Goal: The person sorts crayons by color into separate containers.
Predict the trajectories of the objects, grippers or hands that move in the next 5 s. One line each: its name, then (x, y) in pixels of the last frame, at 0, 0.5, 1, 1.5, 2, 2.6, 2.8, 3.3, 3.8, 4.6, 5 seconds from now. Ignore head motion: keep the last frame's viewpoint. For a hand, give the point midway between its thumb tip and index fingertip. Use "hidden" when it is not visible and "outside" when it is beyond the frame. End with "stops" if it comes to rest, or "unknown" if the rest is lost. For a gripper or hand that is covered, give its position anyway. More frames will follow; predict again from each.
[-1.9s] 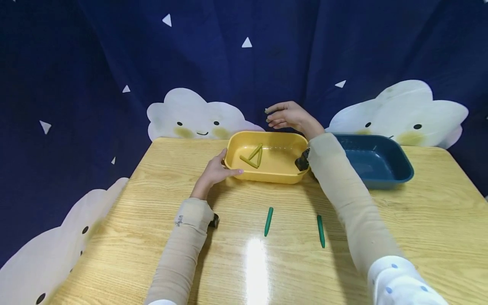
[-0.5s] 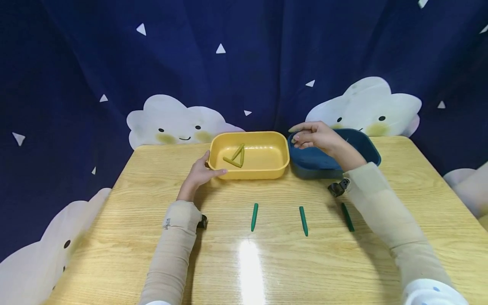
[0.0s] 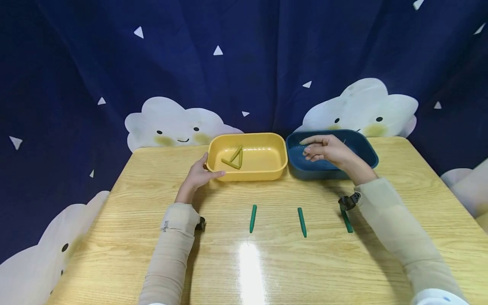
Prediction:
green crayon: (252, 219) (252, 219) (252, 219) (252, 219) (252, 219) (252, 219) (252, 219) (252, 219) (253, 219) (261, 216) (267, 201)
left hand: (218, 162) (218, 162) (218, 162) (216, 158) (226, 169) (244, 184) (245, 186) (256, 204) (257, 211) (253, 210) (259, 196)
right hand: (304, 146) (320, 148) (348, 149) (369, 150) (379, 152) (375, 155) stops

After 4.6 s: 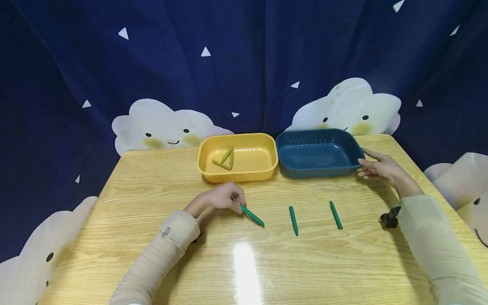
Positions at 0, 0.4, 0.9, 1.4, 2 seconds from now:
green crayon: (252, 216) (258, 200) (278, 174) (294, 152) (307, 135)
left hand: (245, 210) (251, 197) (269, 171) (285, 150) (300, 132)

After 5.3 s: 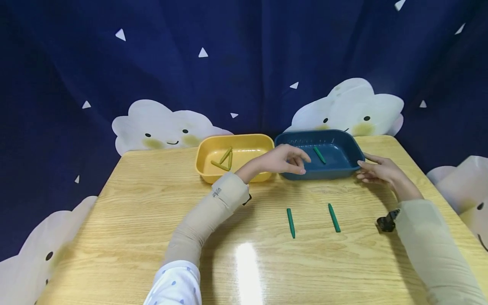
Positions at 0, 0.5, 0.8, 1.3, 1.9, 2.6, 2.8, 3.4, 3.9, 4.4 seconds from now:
green crayon: (291, 223) (291, 223) (291, 223) (290, 222) (293, 223) (304, 204) (307, 194) (317, 170) (317, 149) (321, 134)
left hand: (309, 168) (294, 192) (292, 201) (292, 213) (287, 215) (295, 198) (299, 189) (305, 167) (305, 149) (311, 134)

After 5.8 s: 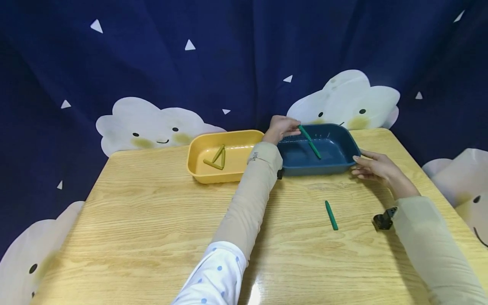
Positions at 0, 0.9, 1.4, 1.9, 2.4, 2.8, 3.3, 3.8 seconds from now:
green crayon: (304, 133) (307, 150) stops
green crayon: (332, 215) (332, 215) (332, 215) (332, 215) (331, 215) (336, 214) (340, 193) (331, 142)
left hand: (303, 123) (300, 128) (312, 138) (332, 170) (336, 206) (327, 210) (332, 188) (332, 134)

